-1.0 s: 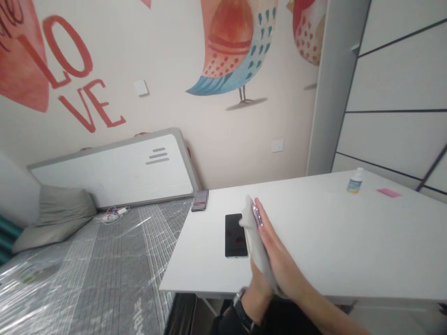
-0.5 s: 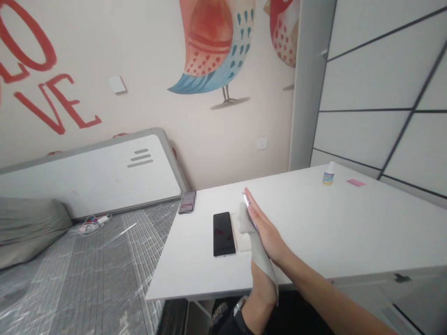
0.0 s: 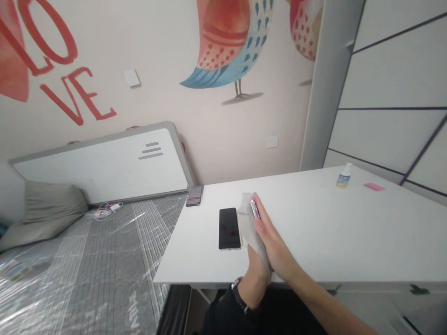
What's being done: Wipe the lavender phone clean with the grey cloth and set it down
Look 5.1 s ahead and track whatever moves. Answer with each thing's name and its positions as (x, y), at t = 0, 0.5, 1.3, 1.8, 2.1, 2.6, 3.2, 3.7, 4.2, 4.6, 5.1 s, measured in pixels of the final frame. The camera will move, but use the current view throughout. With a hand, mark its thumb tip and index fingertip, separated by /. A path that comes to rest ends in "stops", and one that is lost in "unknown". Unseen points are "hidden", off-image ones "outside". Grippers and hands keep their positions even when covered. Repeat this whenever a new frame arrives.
lavender phone: (258, 219) (269, 230) (274, 223) (292, 236) (298, 237) (292, 256) (285, 223) (260, 231) (252, 223) (258, 223) (290, 229)
grey cloth: (254, 234) (247, 235) (266, 237) (281, 239) (290, 240) (280, 223) (286, 258) (258, 245) (251, 237) stops
left hand: (268, 226)/(263, 207) (245, 215)/(260, 210) unknown
right hand: (257, 213)/(256, 192) (268, 216)/(262, 205) (269, 212)/(263, 196) (292, 214)/(273, 200) (294, 212)/(271, 200) (294, 215)/(267, 201) (278, 221)/(281, 191) (254, 222)/(261, 213) (263, 242)/(266, 221) (274, 237)/(278, 215) (312, 241)/(300, 214)

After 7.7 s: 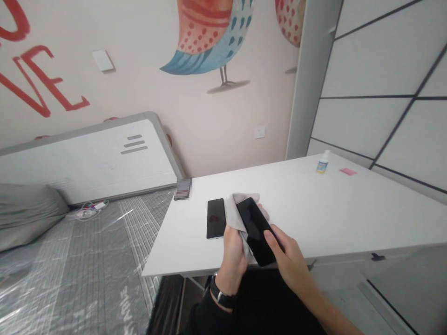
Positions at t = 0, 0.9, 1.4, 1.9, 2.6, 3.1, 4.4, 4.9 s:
lavender phone: (258, 231) (263, 224) (266, 225) (258, 240) (266, 231) (277, 238) hidden hidden
grey cloth: (237, 216) (254, 243) (249, 245) (242, 247) (256, 250) (263, 255) (306, 258) (312, 261)
left hand: (244, 206)/(250, 207) (263, 236)/(261, 230) (258, 237)/(255, 237) (249, 232)/(247, 231) (263, 242)/(263, 242) (273, 249)/(272, 251) (338, 308)/(326, 239) (347, 307)/(340, 245)
right hand: (263, 230)/(262, 242) (269, 227)/(274, 243) (274, 226)/(273, 241) (265, 238)/(255, 242) (273, 233)/(273, 243) (273, 239)/(293, 208) unknown

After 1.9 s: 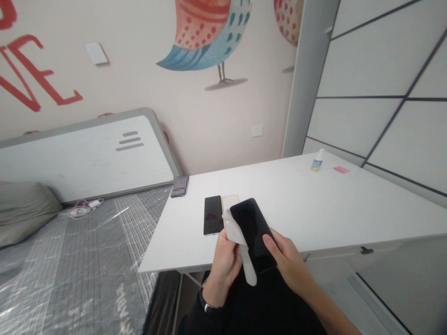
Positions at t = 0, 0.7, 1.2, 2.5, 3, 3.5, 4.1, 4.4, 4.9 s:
lavender phone: (254, 234) (262, 226) (272, 232) hidden hidden (319, 253) (268, 256) (267, 257) (278, 246)
grey cloth: (238, 242) (252, 245) (258, 249) (299, 251) (305, 253) (296, 267) (278, 290) (258, 278) (251, 265)
left hand: (245, 227)/(243, 227) (259, 237)/(258, 237) (268, 243)/(268, 245) (329, 296)/(319, 232) (336, 294)/(332, 237) (302, 281)/(312, 233) (255, 240)/(270, 244) (258, 240)/(264, 241) (244, 233)/(258, 232)
right hand: (261, 233)/(251, 237) (268, 228)/(268, 238) (268, 234)/(288, 203) unknown

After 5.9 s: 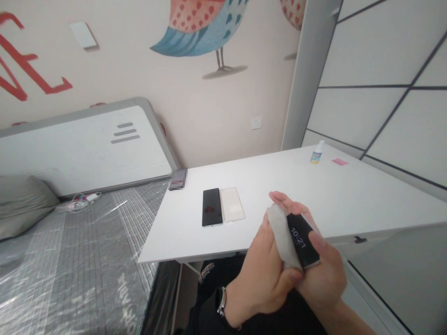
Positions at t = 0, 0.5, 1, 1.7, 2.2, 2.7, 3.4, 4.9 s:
lavender phone: (299, 241) (325, 222) (350, 219) (234, 197) (233, 204) (232, 204) (233, 205) (235, 214)
grey cloth: (282, 236) (279, 240) (290, 200) stops
clear phone case: (233, 204) (233, 204) (233, 204) (233, 204) (232, 207) (232, 206) (233, 206) (234, 215)
left hand: (308, 281)/(296, 217) (288, 269)/(295, 239) (294, 217)/(286, 198) (228, 224)/(227, 211) (228, 224)/(223, 206) (236, 229)/(239, 217) (238, 234)/(243, 222) (237, 238)/(221, 203)
right hand: (313, 225)/(289, 206) (360, 191)/(335, 185) (391, 191)/(365, 180) (226, 177)/(223, 181) (223, 186)/(225, 188) (226, 185)/(229, 187) (226, 189)/(229, 189) (221, 191)/(222, 192)

